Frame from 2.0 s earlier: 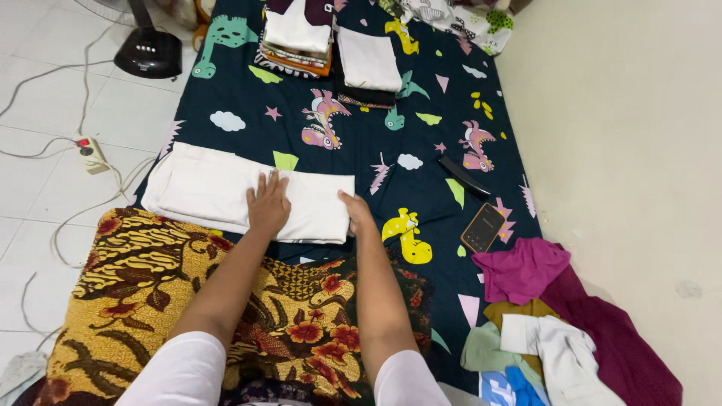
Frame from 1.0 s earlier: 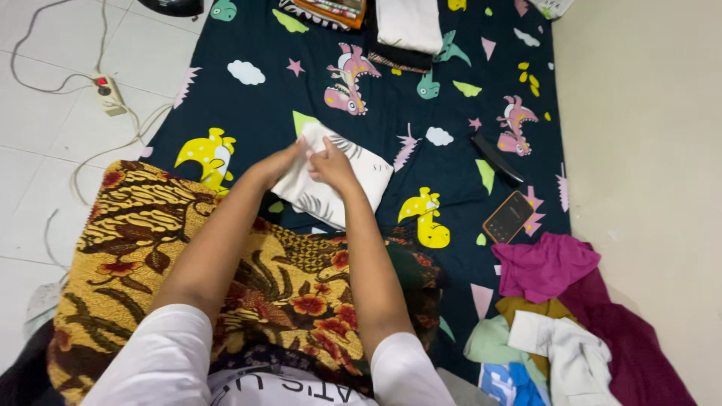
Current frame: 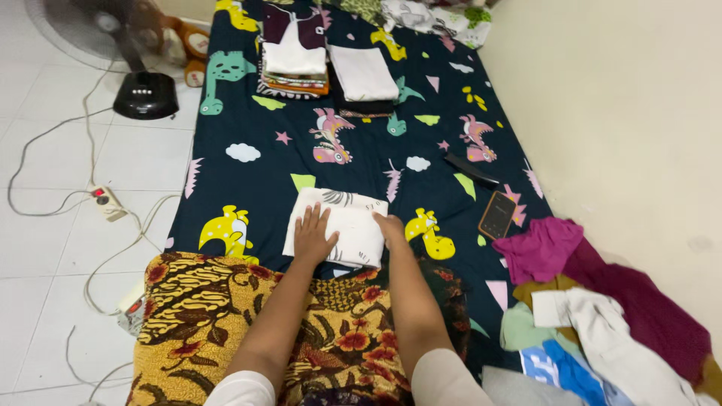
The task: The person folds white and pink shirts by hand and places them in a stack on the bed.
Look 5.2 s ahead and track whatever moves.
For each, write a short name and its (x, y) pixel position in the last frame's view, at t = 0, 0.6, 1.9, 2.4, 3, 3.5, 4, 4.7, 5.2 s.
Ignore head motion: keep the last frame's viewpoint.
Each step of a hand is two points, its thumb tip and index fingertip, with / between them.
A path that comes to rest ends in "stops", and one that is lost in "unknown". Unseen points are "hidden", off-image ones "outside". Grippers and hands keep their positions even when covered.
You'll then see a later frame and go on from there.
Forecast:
white shirt with dark print: (338, 227) (358, 218) (361, 71) (369, 75) stops
pink shirt: (539, 249) (539, 249) (539, 249) (539, 249) (539, 249) (539, 249) (539, 249) (536, 254) (532, 279)
left hand: (337, 234)/(327, 208) (301, 198)/(297, 184) (285, 219)/(275, 200) (281, 218)/(272, 199) (289, 214)/(281, 195) (297, 224)/(294, 204) (386, 247)/(386, 227) (483, 301)/(484, 291) (509, 297)/(516, 272)
right hand: (370, 210)/(373, 215) (387, 214)/(378, 208) (374, 99)/(371, 96) (370, 143)/(365, 137) (355, 223)/(352, 218) (458, 279)/(462, 272) (464, 298)/(465, 299) (528, 279)/(532, 282) (544, 286)/(541, 277)

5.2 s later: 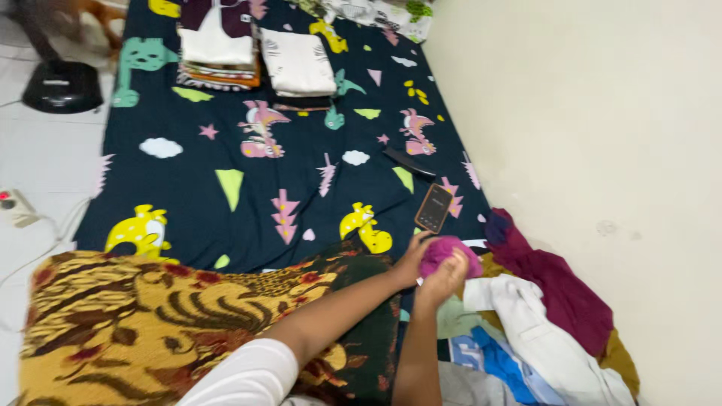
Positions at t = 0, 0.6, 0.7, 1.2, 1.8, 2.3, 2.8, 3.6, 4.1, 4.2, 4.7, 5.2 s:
pink shirt: (448, 255) (264, 199) (256, 209) (251, 209) (251, 202) (254, 206) (239, 245) (281, 236) (302, 167) (297, 163) (268, 158) (271, 193)
left hand: (430, 274)/(436, 250) (236, 231)/(236, 197) (225, 232)/(220, 205) (230, 208)/(228, 200) (243, 250)/(248, 208) (235, 222)/(240, 211) (232, 212)/(238, 206) (200, 223)/(204, 217) (114, 121)/(113, 115) (104, 107)/(97, 100) (93, 49)/(99, 39) (213, 219)/(188, 206)
right hand: (452, 258)/(452, 251) (266, 205)/(269, 207) (267, 228)/(271, 230) (246, 232)/(244, 228) (267, 210)/(261, 203) (254, 213)/(252, 212) (240, 223)/(243, 211) (348, 181)/(328, 180) (476, 106)/(458, 99) (482, 104)/(466, 97) (407, 107)/(407, 113) (341, 191)/(363, 179)

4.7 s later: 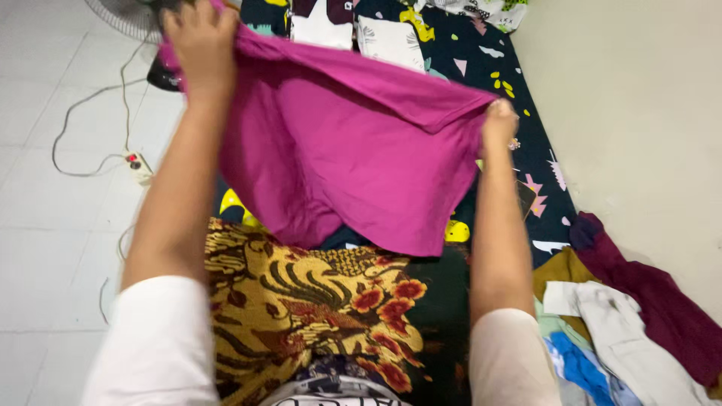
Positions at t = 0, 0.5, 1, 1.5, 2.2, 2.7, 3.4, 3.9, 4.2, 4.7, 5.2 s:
pink shirt: (350, 141) (342, 175) (341, 176) (339, 166) (328, 172) (333, 180) (332, 172) (331, 169) (334, 161) (355, 138) (375, 23)
left hand: (221, 29)/(226, 20) (291, 196)/(269, 181) (304, 217)/(300, 215) (266, 170)/(276, 163) (258, 179)/(240, 168) (288, 217)/(288, 193) (279, 188)/(279, 174) (294, 201)/(291, 186) (247, 175)/(237, 146) (274, 108)/(281, 87) unknown
right hand: (495, 98)/(494, 104) (410, 180)/(433, 170) (400, 209)/(416, 208) (444, 174)/(435, 170) (411, 184)/(403, 185) (394, 215)/(410, 210) (426, 185)/(422, 180) (427, 176)/(423, 177) (468, 171)/(458, 167) (469, 98)/(470, 100) (562, 50)/(555, 45)

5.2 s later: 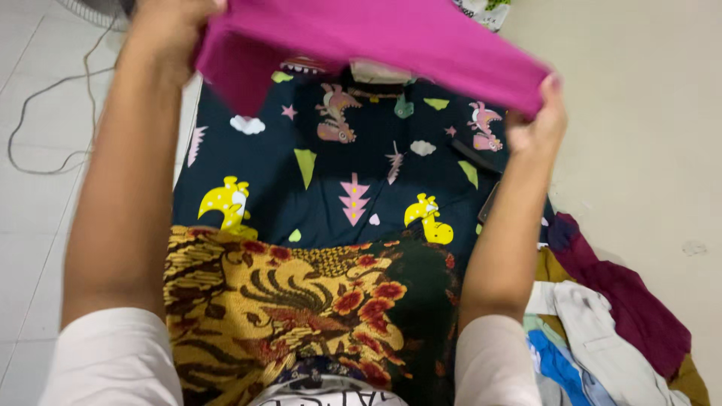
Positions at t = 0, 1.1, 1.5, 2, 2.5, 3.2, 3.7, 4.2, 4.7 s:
pink shirt: (367, 39) (333, 161) (334, 146) (330, 151) (323, 158) (314, 174) (324, 179) stops
right hand: (550, 79)/(543, 74) (433, 208)/(427, 205) (430, 165)/(424, 160) (412, 190)/(431, 188) (418, 200)/(422, 201) (299, 194)/(298, 198) (284, 189)/(282, 189) (285, 194)/(294, 197) (316, 189)/(322, 190)

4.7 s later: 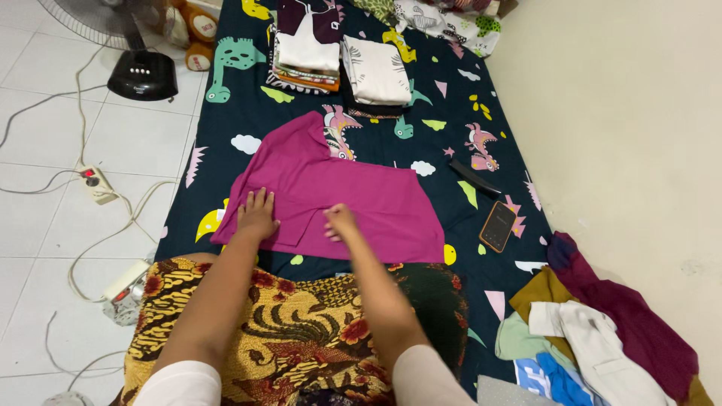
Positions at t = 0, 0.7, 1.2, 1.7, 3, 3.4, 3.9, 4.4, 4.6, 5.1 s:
pink shirt: (333, 201) (332, 203) (331, 202) (329, 207) (322, 231) (326, 230) (332, 234) (329, 236) (331, 230) (327, 229)
left hand: (278, 221)/(271, 193) (266, 206)/(252, 186) (233, 206)/(222, 203) (229, 210)/(218, 201) (251, 201)/(255, 191) (262, 243)/(255, 225) (251, 200)/(234, 189) (246, 196)/(236, 194) (246, 186)/(239, 185) (230, 177)/(225, 183)
right hand: (327, 211)/(332, 212) (417, 215)/(430, 208) (429, 216)/(439, 218) (436, 220)/(444, 214) (428, 219)/(421, 217) (419, 237)/(411, 239) (416, 222)/(419, 213) (414, 221)/(416, 222) (418, 218)/(419, 220) (422, 221)/(424, 222)

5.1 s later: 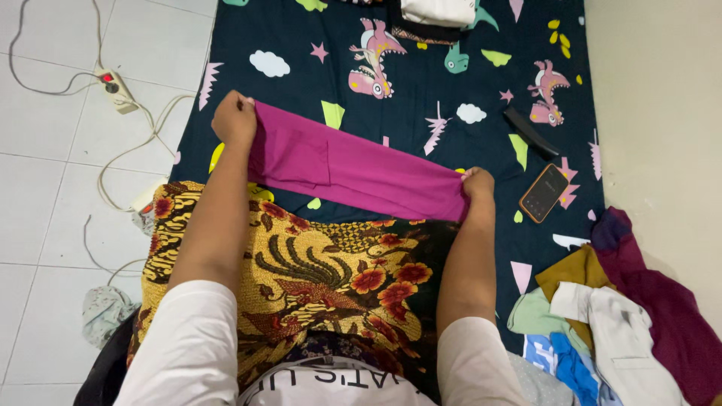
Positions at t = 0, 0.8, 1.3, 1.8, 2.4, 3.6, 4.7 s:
left hand: (252, 99)/(246, 106) (295, 149)/(287, 130) (291, 134)/(286, 125) (291, 136)/(287, 121) (279, 143)/(263, 119) (269, 140)/(266, 111) (358, 184)/(373, 160)
right hand: (462, 173)/(464, 174) (333, 154)/(336, 154) (333, 151)/(340, 157) (335, 154)/(338, 159) (332, 158)/(333, 155) (345, 155)/(355, 149) (445, 178)/(447, 170)

